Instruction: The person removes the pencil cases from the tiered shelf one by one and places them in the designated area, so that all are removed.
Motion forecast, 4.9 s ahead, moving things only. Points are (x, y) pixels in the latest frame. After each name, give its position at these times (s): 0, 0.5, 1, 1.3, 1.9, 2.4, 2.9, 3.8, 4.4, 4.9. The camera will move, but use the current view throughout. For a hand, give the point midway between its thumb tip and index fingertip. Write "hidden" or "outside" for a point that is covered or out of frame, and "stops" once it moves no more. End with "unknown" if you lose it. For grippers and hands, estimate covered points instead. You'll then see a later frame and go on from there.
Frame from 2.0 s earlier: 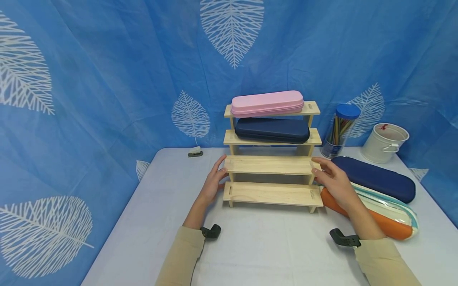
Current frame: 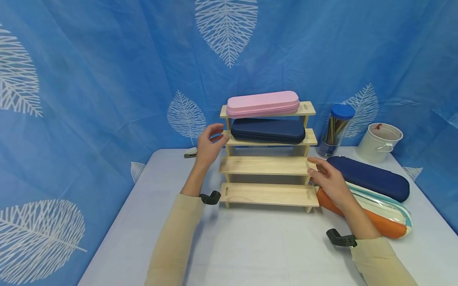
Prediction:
dark blue hard pencil case: (268, 130) (268, 130) (268, 130) (268, 130) (269, 131) (265, 132) (258, 132) (242, 133) (223, 137) (212, 140)
left hand: (226, 131) (235, 129) (238, 129) (240, 130) (242, 129) (239, 132) (233, 133) (216, 134) (196, 139) (185, 143)

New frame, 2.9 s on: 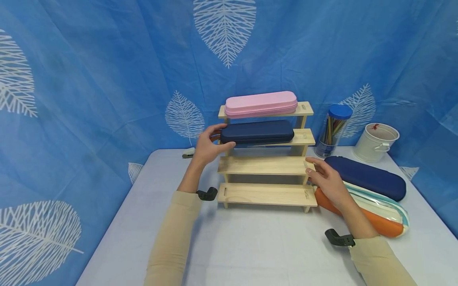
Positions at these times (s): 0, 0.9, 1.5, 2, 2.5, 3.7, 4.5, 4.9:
dark blue hard pencil case: (257, 133) (241, 133) (221, 137) (211, 140) (204, 142) (182, 146) (185, 155) (187, 160)
left hand: (231, 133) (214, 134) (194, 140) (184, 144) (177, 146) (156, 154) (161, 164) (165, 168)

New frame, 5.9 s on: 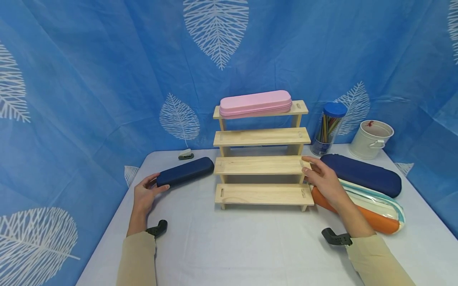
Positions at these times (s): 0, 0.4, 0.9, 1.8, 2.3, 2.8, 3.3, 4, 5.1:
left hand: (164, 180) (164, 181) (164, 180) (162, 157) (176, 137) (189, 126) (202, 118) (217, 111) (229, 107)

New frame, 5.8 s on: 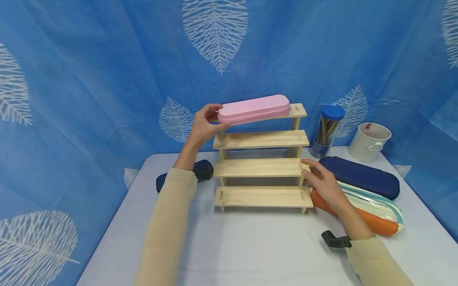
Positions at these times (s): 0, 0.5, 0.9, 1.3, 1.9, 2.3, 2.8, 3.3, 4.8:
pink pencil case: (254, 110) (248, 114) (241, 116) (233, 118) (218, 124) (210, 128) (206, 131) (201, 136) (178, 163)
left hand: (227, 115) (220, 119) (213, 122) (204, 126) (191, 135) (183, 140) (179, 143) (174, 148) (152, 175)

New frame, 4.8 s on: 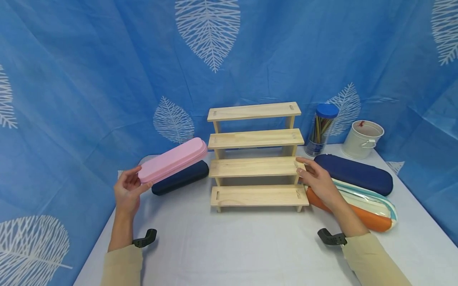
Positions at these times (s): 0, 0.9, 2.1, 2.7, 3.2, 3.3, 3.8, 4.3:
pink pencil case: (172, 162) (176, 178) (182, 193) stops
left hand: (146, 175) (152, 190) (156, 206) (156, 208) (157, 208) (156, 207) (151, 194) (158, 186)

